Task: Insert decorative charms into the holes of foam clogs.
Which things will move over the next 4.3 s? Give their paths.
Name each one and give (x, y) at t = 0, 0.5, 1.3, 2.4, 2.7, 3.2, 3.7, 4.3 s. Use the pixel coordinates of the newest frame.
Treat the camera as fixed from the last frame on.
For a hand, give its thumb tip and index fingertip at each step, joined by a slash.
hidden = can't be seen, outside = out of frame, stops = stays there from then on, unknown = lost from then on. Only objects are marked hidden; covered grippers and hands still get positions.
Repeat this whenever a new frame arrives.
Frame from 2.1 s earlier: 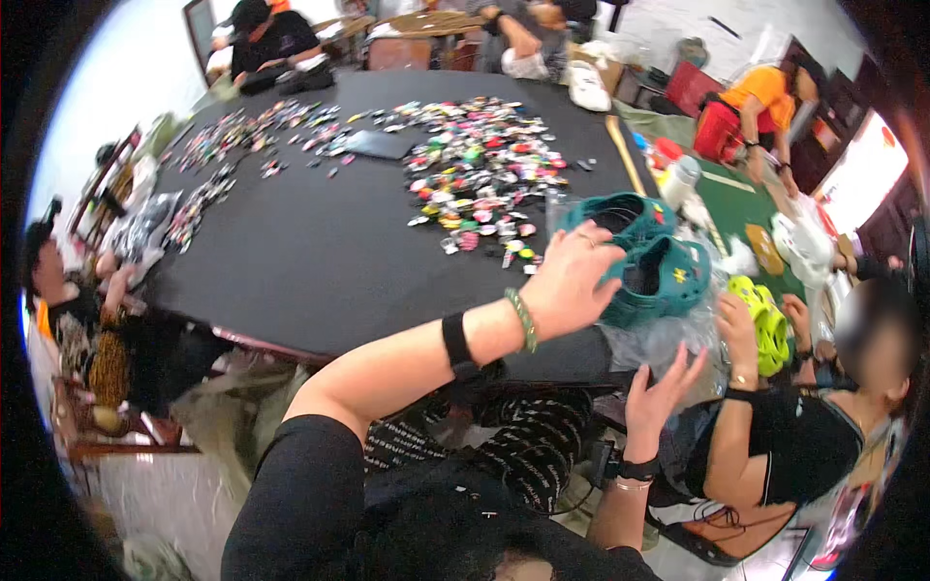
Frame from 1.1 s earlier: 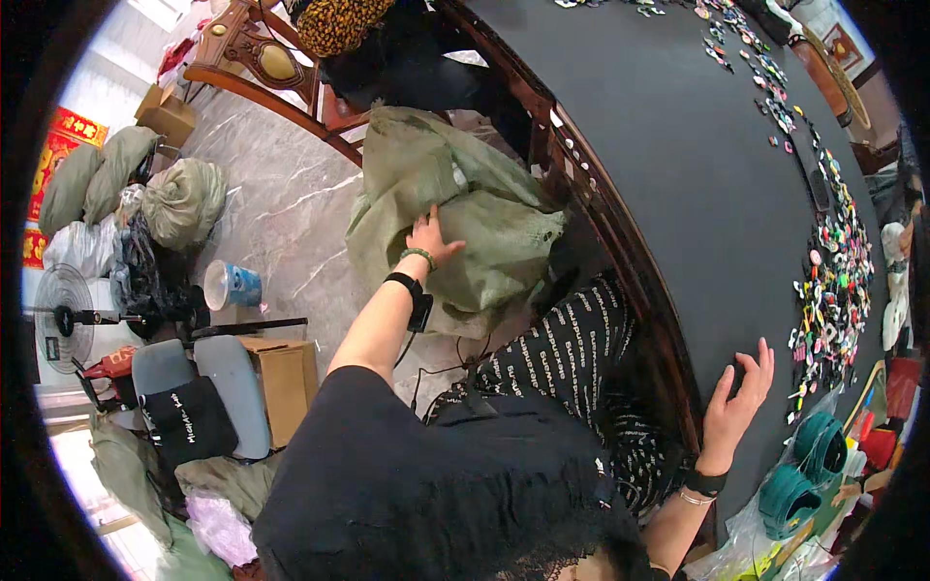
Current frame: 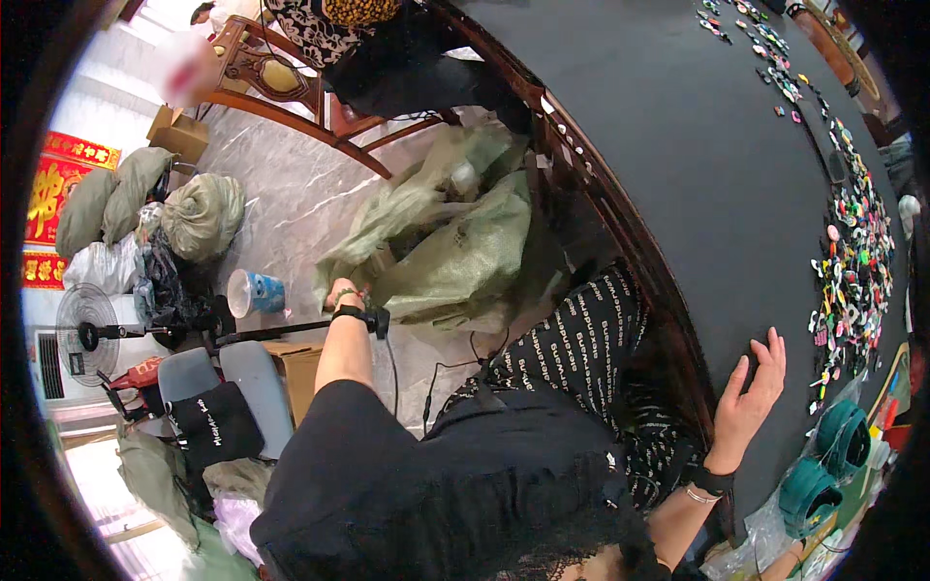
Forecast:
green woven sack: (443, 240) (442, 223) (507, 268) stops
clear plastic bag: hidden hidden (434, 268) (860, 253) (767, 222) (753, 212) (741, 195) (754, 204)
pair of black clogs with charms: hidden hidden hidden (805, 169) (753, 190) (753, 187) (745, 164) (730, 166)
left hand: (351, 268)/(355, 280) (442, 222)/(439, 209) (416, 255)/(413, 253) (707, 153)/(722, 161) (664, 268)/(673, 248) (652, 262)/(656, 271) (642, 263)/(640, 289) (634, 273)/(631, 285)
right hand: (749, 361)/(759, 342) (749, 359)/(759, 341) (739, 358)/(750, 344) (733, 355)/(747, 341) (732, 357)/(746, 344) (710, 337)/(719, 321) (771, 299)/(798, 234) (704, 230)/(726, 170)

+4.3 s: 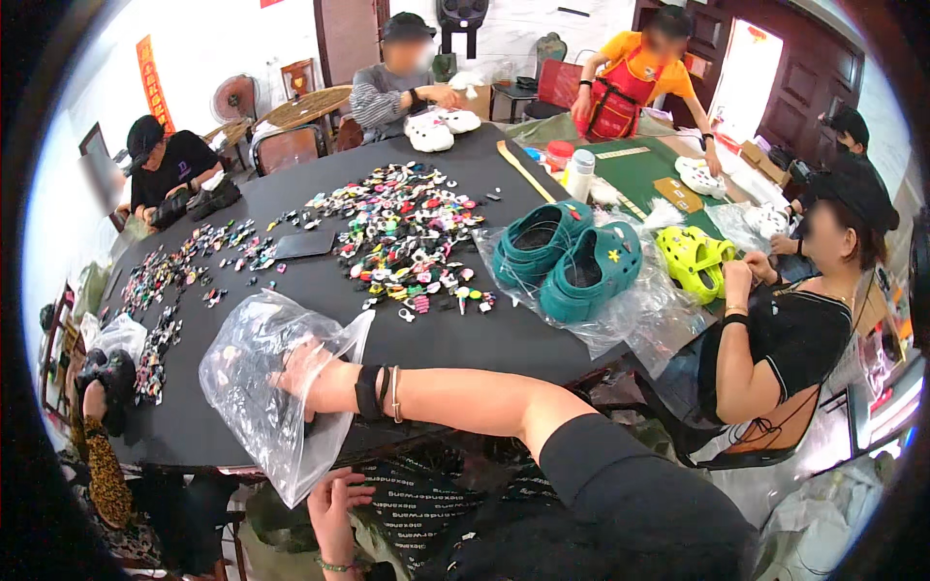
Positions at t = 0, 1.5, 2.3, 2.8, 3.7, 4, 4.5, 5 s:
clear plastic bag: (279, 389) (348, 419) (347, 383) (284, 356) stops
pair of black clogs with charms: (276, 375) (392, 423) (515, 326) (338, 385) (334, 385) (336, 388) (329, 394) (323, 396)
left hand: (329, 476)/(348, 475) (246, 372)/(244, 389) (241, 367)/(236, 376) (228, 394)/(215, 383) (310, 454)/(255, 398) (312, 454)/(256, 396) (275, 460)/(228, 398) (360, 428)/(337, 420)
right hand: (315, 411)/(280, 378) (483, 455)/(460, 445) (565, 375)/(572, 300) (351, 444)/(344, 426) (337, 490)/(306, 434) (382, 452)/(359, 435) (401, 473)/(371, 435) (412, 455)/(377, 429)

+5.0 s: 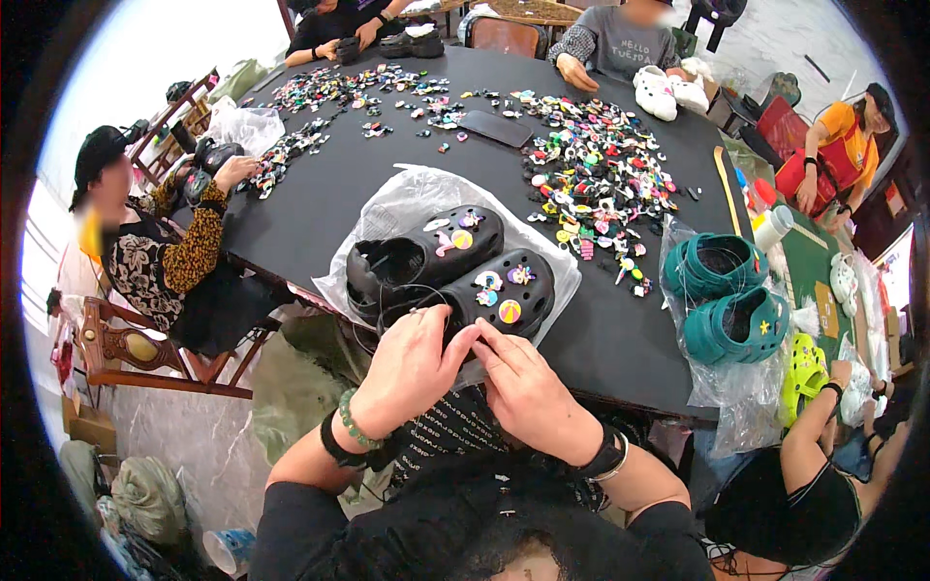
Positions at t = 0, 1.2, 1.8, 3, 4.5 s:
left hand: (467, 331)/(450, 309) (506, 312)/(514, 300) (502, 320)/(511, 306) (475, 310)/(485, 303) (468, 301)/(483, 303)
right hand: (494, 383)/(483, 341) (526, 309)/(506, 282) (505, 315)/(504, 304) (497, 316)/(497, 309) (499, 330)/(500, 323)

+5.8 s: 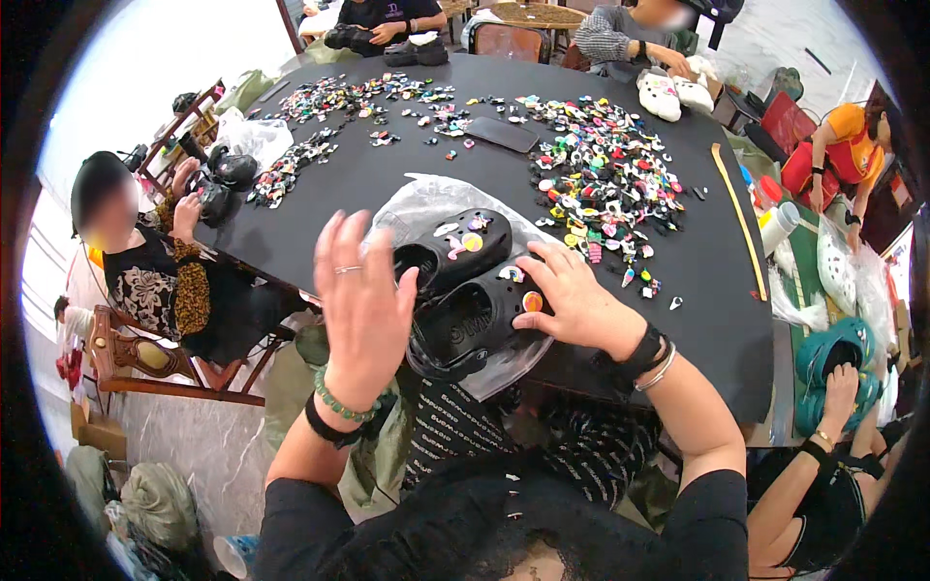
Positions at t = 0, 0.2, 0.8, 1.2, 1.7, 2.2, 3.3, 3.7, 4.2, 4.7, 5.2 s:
clear plastic bag: (433, 218) (433, 218) (433, 218) (433, 218) (433, 218) (433, 218) (433, 218) (433, 218) (433, 218) (502, 320) (586, 267)
pair of black clogs with charms: (462, 290) (457, 287) (470, 289) (489, 293) (490, 295) (496, 292) (504, 281) (487, 287) (493, 289) (471, 268) (510, 250)
round yellow and pink charm: (472, 243) (472, 243) (472, 243) (519, 261) hidden hidden (601, 222) hidden hidden hidden hidden
left hand: (411, 269)/(393, 250) (432, 280)/(425, 275) (485, 254)/(487, 262) (507, 261)/(503, 266) (501, 254)/(501, 255) (508, 251)/(509, 249) (510, 231)/(511, 236) (479, 227)/(481, 244) (499, 301)/(472, 271) (443, 276)/(431, 271) (450, 272)/(459, 240)
right hand: (519, 318)/(524, 259) (518, 323)/(520, 264) (522, 337)/(528, 277) (531, 261)/(535, 240) (518, 258)/(514, 244) (524, 252)/(528, 244) (596, 220)/(615, 211) (553, 265)/(568, 250) (563, 373)/(593, 325) (532, 348)/(569, 298) (613, 328)/(620, 292)

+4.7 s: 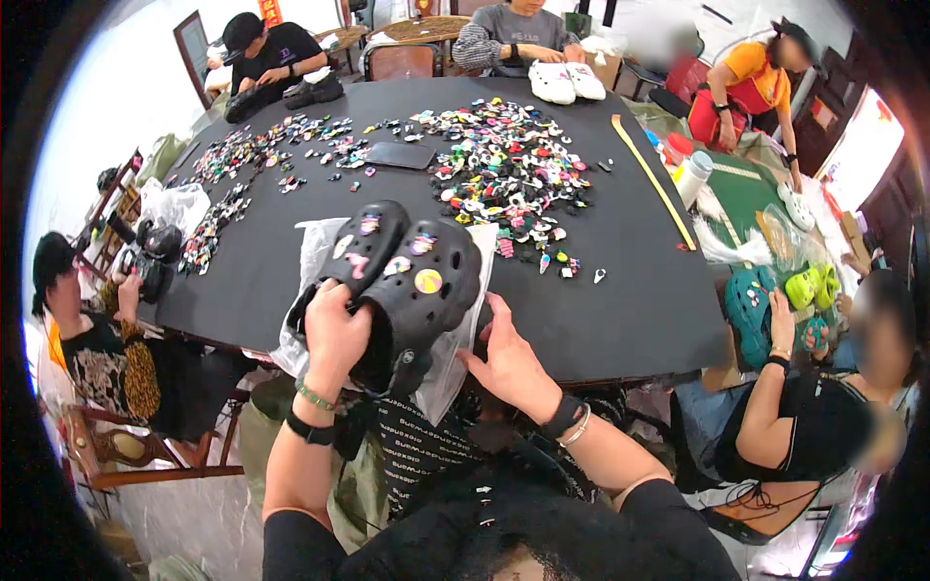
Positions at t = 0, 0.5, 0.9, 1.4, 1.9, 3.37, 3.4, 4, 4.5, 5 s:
green woven sack: (341, 472) (341, 472) (341, 472) (341, 472) (341, 472) (289, 464) (288, 466) (233, 458) (248, 450) (260, 448)
clear plastic bag: (436, 334) (526, 266) (754, 228) (647, 282) (641, 288) (655, 283) stops
pair of black clogs with charms: (389, 290) (415, 265) (673, 231) (686, 287) stops
left hand: (365, 304)/(353, 302) (364, 298)/(366, 266) (636, 251)/(627, 239) (687, 288)/(677, 266) (593, 308)/(603, 288) (288, 463)/(270, 458) (279, 471)/(261, 466) (320, 466)/(318, 469) (342, 477)/(337, 477) (334, 442)/(325, 428)
right hand: (466, 353)/(490, 296) (537, 315)/(533, 278) (699, 334)/(714, 319) (675, 362)/(694, 348) (698, 349)/(709, 336) (493, 333)/(487, 308) stops

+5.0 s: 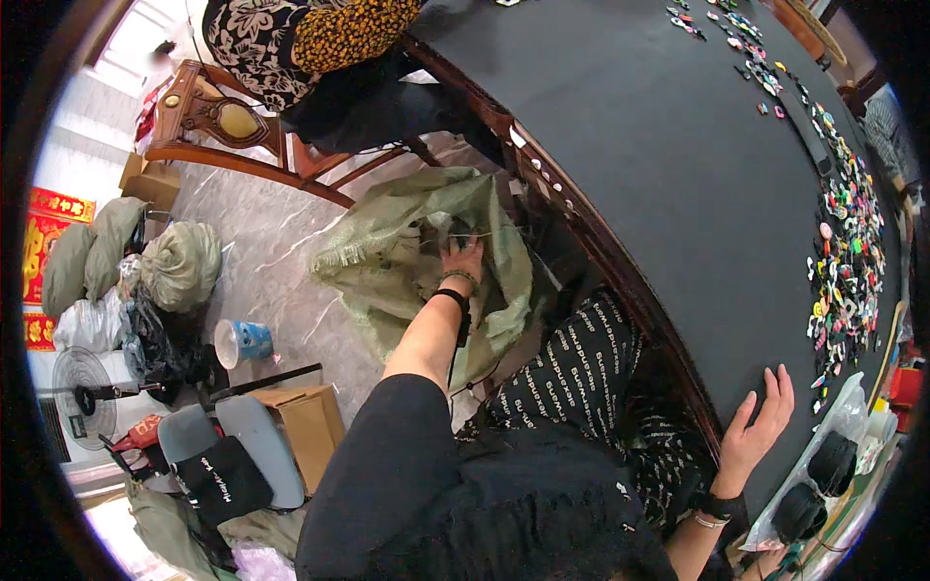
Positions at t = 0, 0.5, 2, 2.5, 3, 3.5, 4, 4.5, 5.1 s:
clear bag of black clogs: hidden hidden (448, 279) (793, 242) (757, 244) (717, 237) (731, 242) (740, 272) (741, 276)
left hand: (477, 264)/(479, 244) (473, 270)/(470, 231) (156, 101)/(188, 72) (756, 345)/(775, 339) (741, 406)/(763, 394) (613, 247)/(604, 221) (567, 218)/(581, 225) (577, 337)/(581, 358) (562, 355)/(556, 381)

